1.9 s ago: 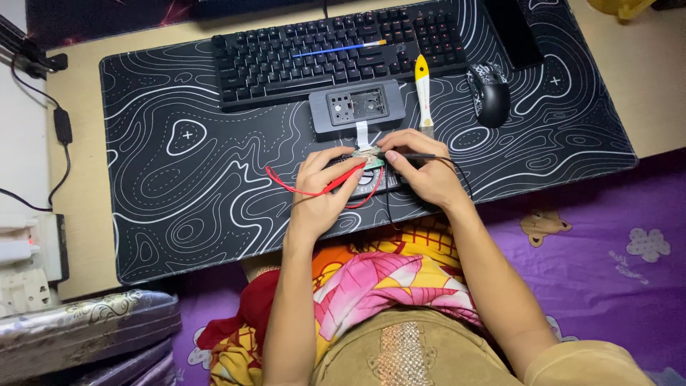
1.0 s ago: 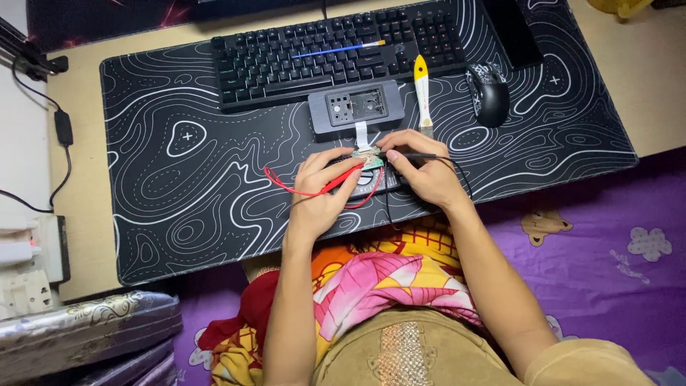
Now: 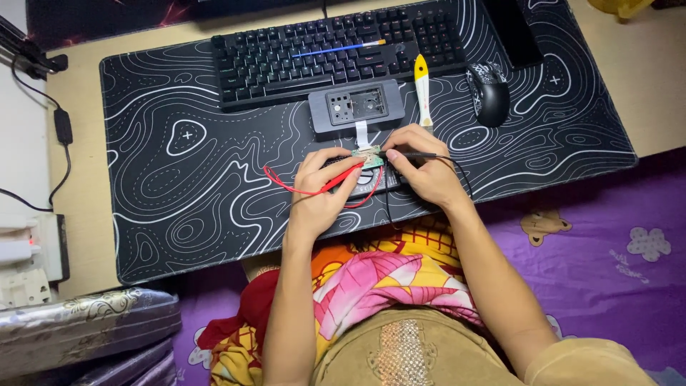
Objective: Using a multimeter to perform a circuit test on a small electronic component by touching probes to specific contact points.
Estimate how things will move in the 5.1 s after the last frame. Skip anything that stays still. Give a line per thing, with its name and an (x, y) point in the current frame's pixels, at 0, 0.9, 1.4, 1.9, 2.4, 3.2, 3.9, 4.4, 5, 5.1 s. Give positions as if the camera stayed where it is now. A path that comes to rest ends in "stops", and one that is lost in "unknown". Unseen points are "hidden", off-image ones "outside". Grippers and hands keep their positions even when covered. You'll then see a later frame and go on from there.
red multimeter probe: (342, 177) (342, 177) (338, 157) (337, 171) stops

